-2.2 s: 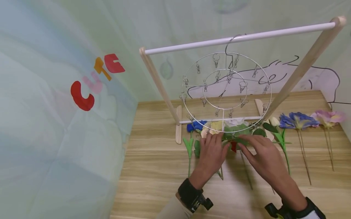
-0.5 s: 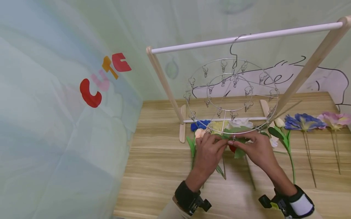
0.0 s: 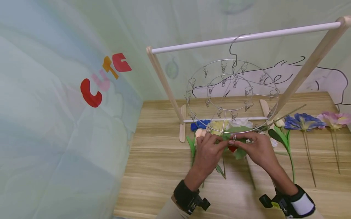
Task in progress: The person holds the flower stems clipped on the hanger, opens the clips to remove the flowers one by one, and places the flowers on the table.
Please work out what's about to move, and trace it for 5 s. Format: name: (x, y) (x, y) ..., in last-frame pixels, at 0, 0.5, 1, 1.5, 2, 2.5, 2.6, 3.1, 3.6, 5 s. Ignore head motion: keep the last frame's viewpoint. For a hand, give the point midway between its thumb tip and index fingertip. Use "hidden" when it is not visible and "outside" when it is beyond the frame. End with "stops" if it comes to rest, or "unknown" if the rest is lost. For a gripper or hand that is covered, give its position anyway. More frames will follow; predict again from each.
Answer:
peach rose: (230, 142) (229, 143) (229, 144) (227, 146) (223, 149) (217, 152) (214, 151) (200, 152) (189, 152) (176, 152)
left hand: (220, 143) (220, 144) (220, 146) (218, 148) (213, 149) (204, 151) (202, 151) (188, 151) (176, 147) (166, 145)
right hand: (224, 139) (225, 139) (226, 139) (227, 139) (228, 138) (230, 138) (231, 137) (235, 138) (242, 139) (244, 142)

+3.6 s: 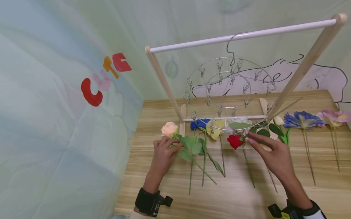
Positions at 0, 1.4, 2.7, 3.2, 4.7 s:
peach rose: (188, 151) (176, 150) (172, 150) stops
left hand: (176, 146) (166, 143) (166, 146) stops
right hand: (241, 137) (243, 140) (245, 139) (246, 138) (255, 122)

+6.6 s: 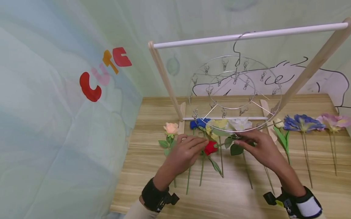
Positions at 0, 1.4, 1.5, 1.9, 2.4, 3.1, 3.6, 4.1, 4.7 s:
red rose: (235, 141) (227, 140) (227, 140) (226, 140) (227, 141) (224, 143) (220, 144) (215, 145) (210, 146)
left hand: (199, 145) (214, 138) (214, 138) (213, 139) (213, 140) (211, 142) (208, 143) (204, 143) (199, 144)
right hand: (227, 138) (217, 137) (216, 137) (216, 137) (216, 138) (216, 138) (219, 136) stops

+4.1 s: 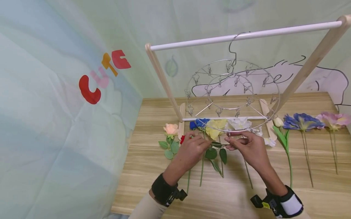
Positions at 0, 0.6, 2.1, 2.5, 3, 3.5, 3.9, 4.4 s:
red rose: (214, 145) (209, 146) (185, 148) (177, 147) (168, 144) (161, 144) (158, 141) (152, 140)
left hand: (203, 143) (198, 144) (172, 143) (167, 141) (159, 143) (157, 144) (153, 143) (147, 141)
right hand: (220, 135) (220, 136) (190, 161) (182, 160) (172, 160) (165, 161) (172, 161) (191, 154)

